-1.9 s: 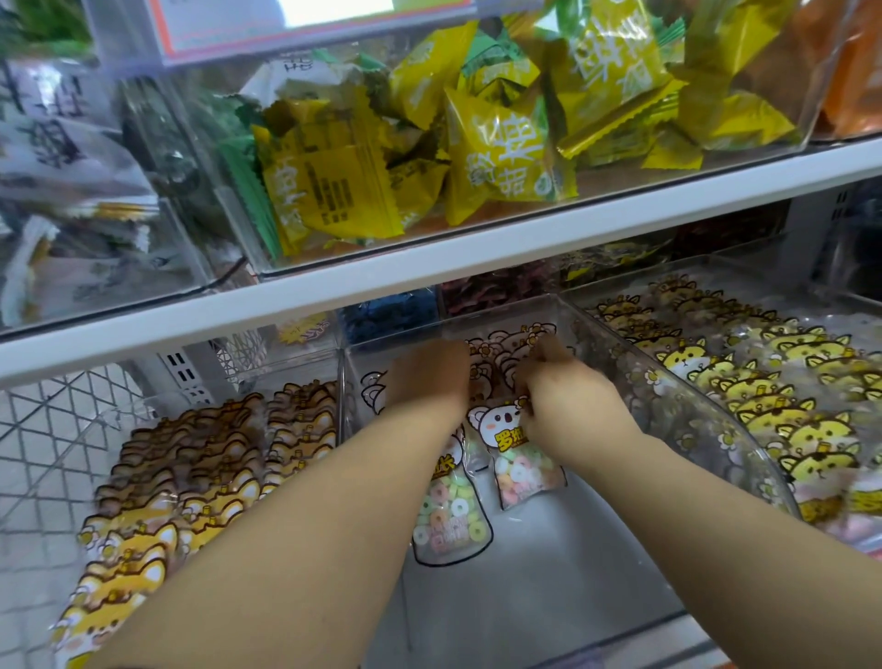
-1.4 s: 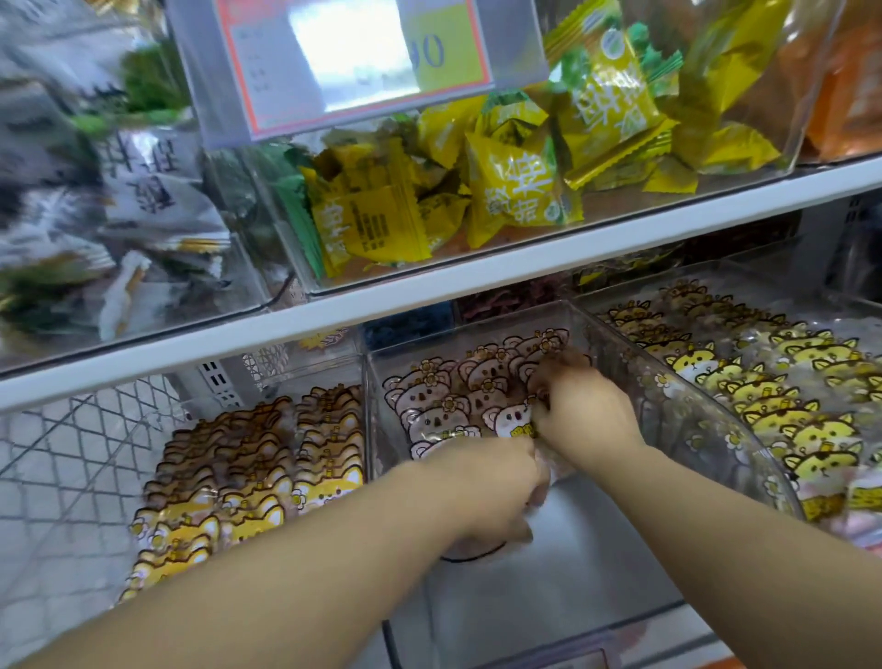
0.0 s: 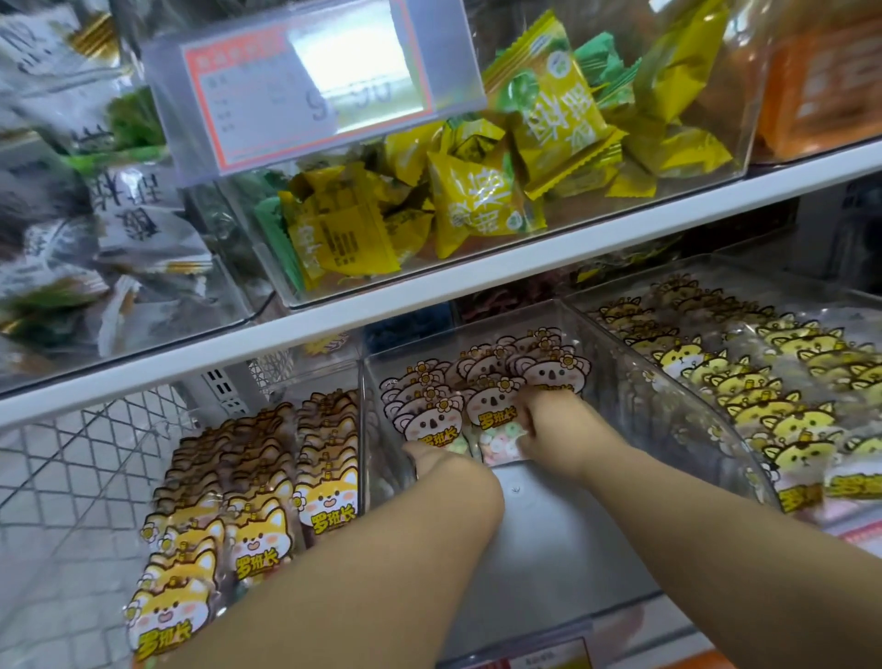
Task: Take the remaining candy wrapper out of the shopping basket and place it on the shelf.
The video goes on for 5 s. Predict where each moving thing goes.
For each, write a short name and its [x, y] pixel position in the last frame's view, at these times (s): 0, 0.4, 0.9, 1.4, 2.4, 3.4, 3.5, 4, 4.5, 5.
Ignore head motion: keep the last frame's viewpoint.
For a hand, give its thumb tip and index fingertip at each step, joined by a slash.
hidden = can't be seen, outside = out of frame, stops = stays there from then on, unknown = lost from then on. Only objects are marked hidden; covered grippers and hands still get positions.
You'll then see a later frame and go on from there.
koala candy packet: [498, 421] [495, 427] [496, 429] [496, 431] [506, 441] [506, 441] [506, 441] [500, 424] [493, 422] [502, 435]
left hand: [464, 542]/[456, 499] [466, 472]/[462, 472] [447, 494]/[442, 486] [446, 425]/[443, 410] [461, 444]/[472, 383] [462, 449]/[481, 381] [468, 444]/[471, 381] [524, 513]/[532, 455] [522, 503]/[516, 468] [455, 400]/[454, 384]
right hand: [532, 441]/[525, 430] [502, 422]/[483, 363] [500, 422]/[500, 381] [488, 424]/[481, 369] [468, 367]/[458, 374] [475, 346]/[464, 339] [510, 351]/[501, 349] [555, 439]/[553, 438] [526, 431]/[525, 408] [510, 449]/[528, 429]

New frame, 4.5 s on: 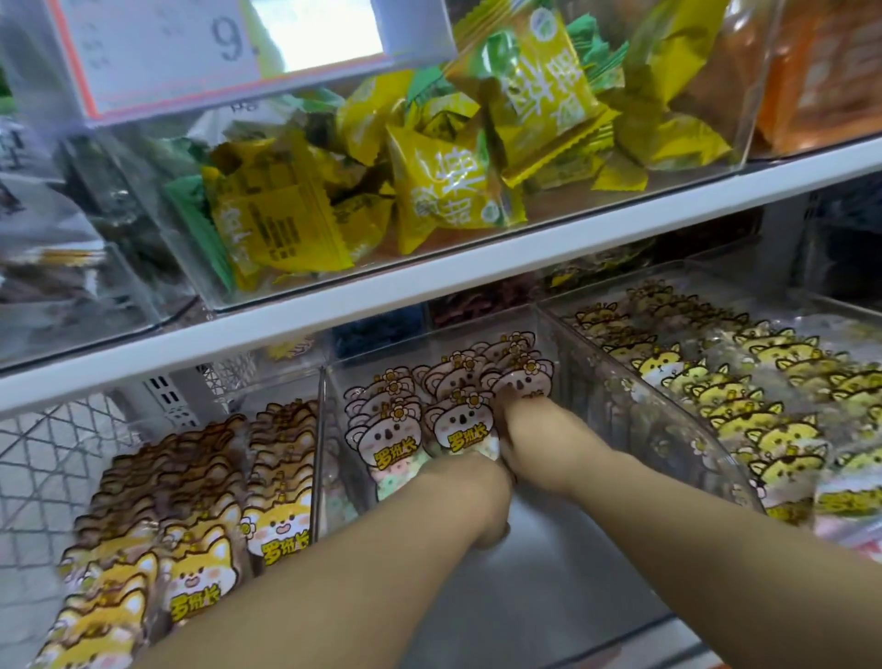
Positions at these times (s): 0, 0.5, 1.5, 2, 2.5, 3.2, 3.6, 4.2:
left hand: [497, 521]/[490, 482] [426, 411]/[425, 393] outside/[479, 591] outside outside outside outside outside
right hand: [501, 442]/[499, 418] [484, 462]/[503, 440] outside outside outside outside outside unknown

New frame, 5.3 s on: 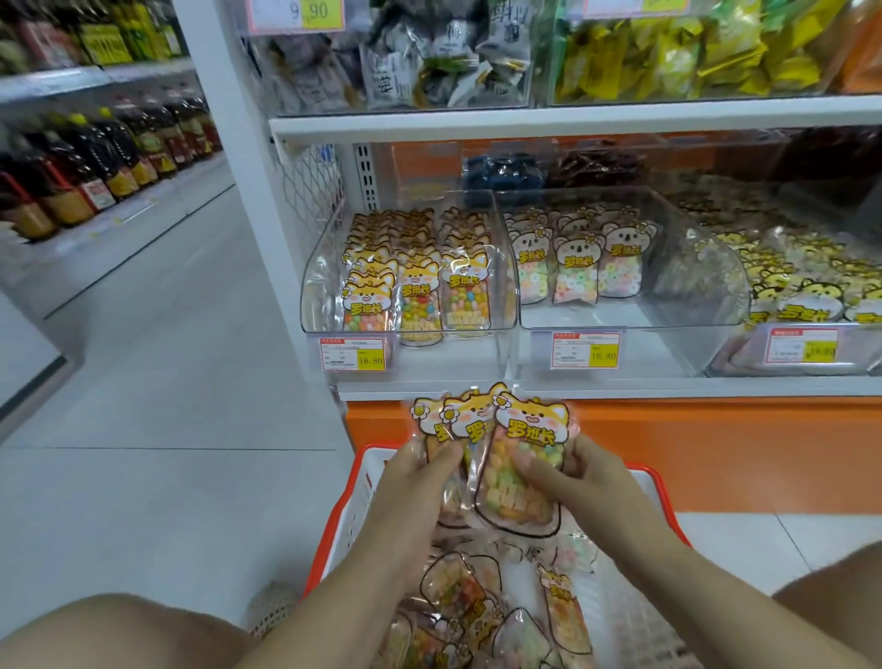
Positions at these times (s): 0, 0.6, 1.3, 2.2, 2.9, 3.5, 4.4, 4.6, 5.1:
bunch of yellow dog candy packets: [496, 458] [466, 249] [462, 303] [463, 303] [458, 327] [463, 317] stops
left hand: [464, 440]/[469, 444] [459, 294]/[426, 229] [454, 325]/[431, 316] [428, 326]/[431, 330] [445, 319]/[425, 323] [455, 308]/[448, 307] [448, 580]/[457, 554] [432, 608]/[446, 547] [443, 603]/[443, 551]
right hand: [511, 461]/[532, 465] [468, 262]/[478, 221] [484, 313]/[476, 316] [459, 320]/[460, 325] [512, 357]/[487, 337] [526, 358]/[507, 332] [560, 591]/[555, 586] [558, 616]/[553, 597] [491, 534]/[509, 512]

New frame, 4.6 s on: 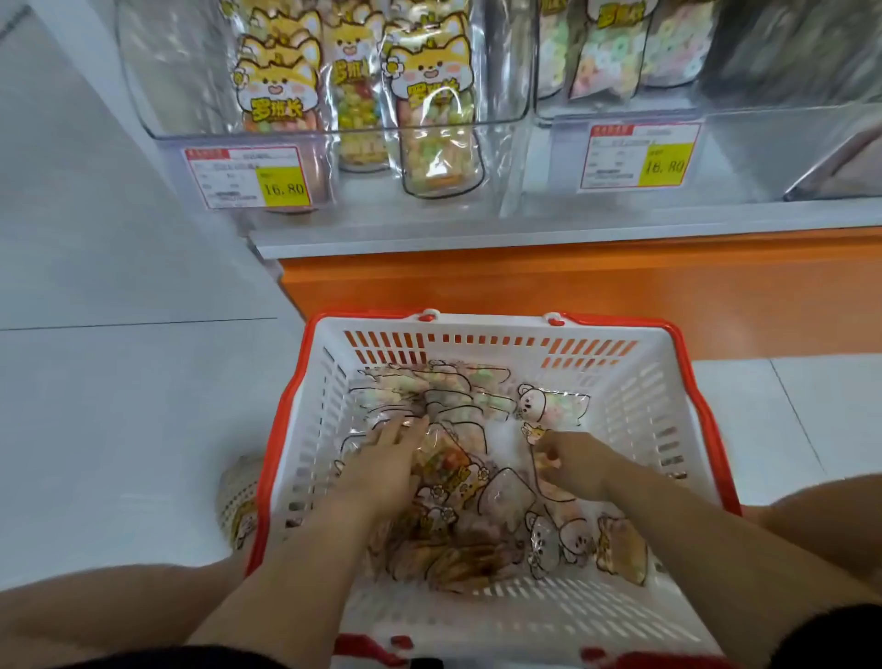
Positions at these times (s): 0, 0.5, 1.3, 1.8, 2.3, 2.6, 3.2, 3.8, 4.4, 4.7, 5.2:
stack of koala candy packets: hidden [490, 385] [487, 398] [567, 340] [543, 366] [540, 364] [469, 421] [436, 421] [439, 423] [420, 424] [421, 429]
left hand: [412, 476]/[426, 417] [424, 470]/[422, 420] [417, 468]/[422, 425] [491, 370]/[516, 415] [448, 355]/[448, 346] [469, 352]/[480, 338] [482, 418]/[485, 419] [448, 419]/[442, 419] [432, 414]/[427, 422] [389, 398]/[427, 414] [430, 423]/[419, 419]
right hand: [543, 473]/[538, 453] [475, 402]/[495, 379] [502, 403]/[501, 383] [574, 364]/[600, 376] [584, 392]/[579, 371] [558, 389]/[556, 356] [492, 439]/[470, 419] [565, 427]/[570, 392] [472, 413]/[488, 420] [423, 438]/[426, 455] [513, 416]/[518, 399]

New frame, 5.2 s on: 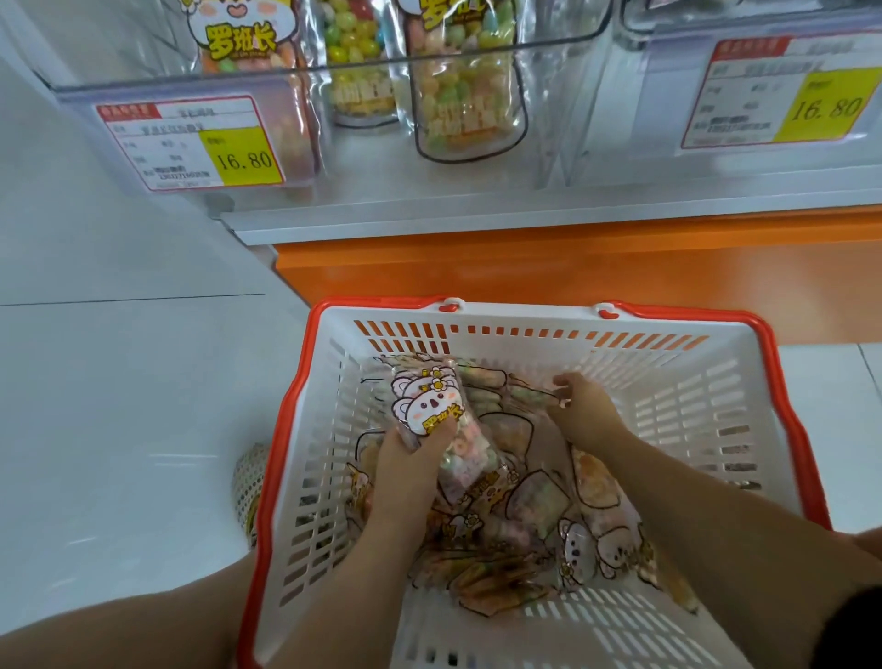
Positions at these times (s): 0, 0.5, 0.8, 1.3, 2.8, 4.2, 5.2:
stack of koala candy packets: [444, 430] [454, 430] [495, 408] [795, 352] outside outside outside
left hand: [454, 426]/[441, 416] [469, 412]/[453, 415] [442, 375]/[506, 394] outside/[721, 261] [824, 33]/outside [771, 29]/outside outside
right hand: [547, 408]/[553, 388] [552, 409]/[545, 391] [520, 516]/[518, 493] outside/[870, 164] outside outside outside

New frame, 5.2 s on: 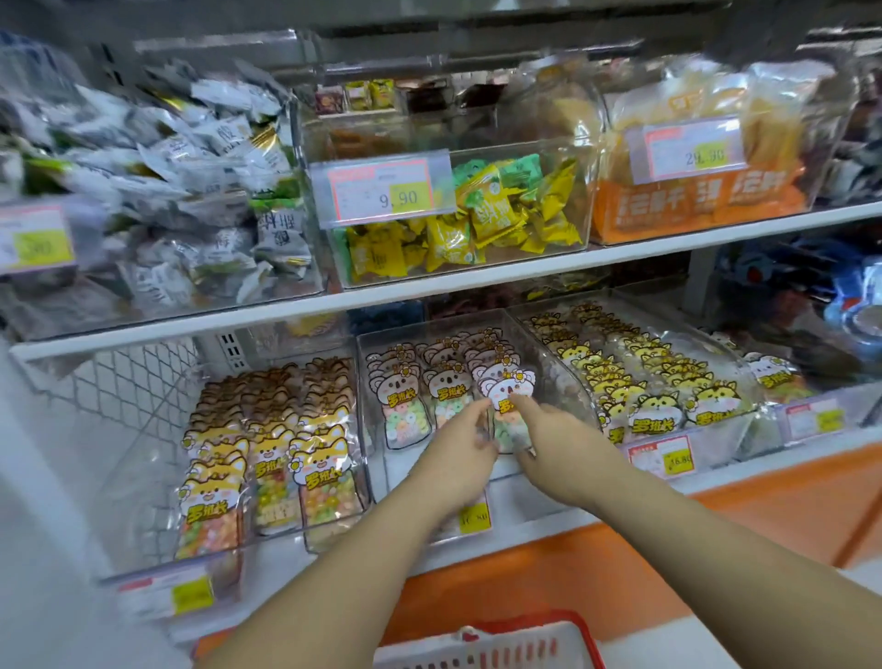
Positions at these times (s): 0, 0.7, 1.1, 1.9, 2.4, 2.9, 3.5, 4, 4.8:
left hand: [493, 439]/[495, 395] outside outside outside outside outside outside outside/[208, 667] outside
right hand: [521, 448]/[509, 392] outside outside outside outside outside outside outside outside

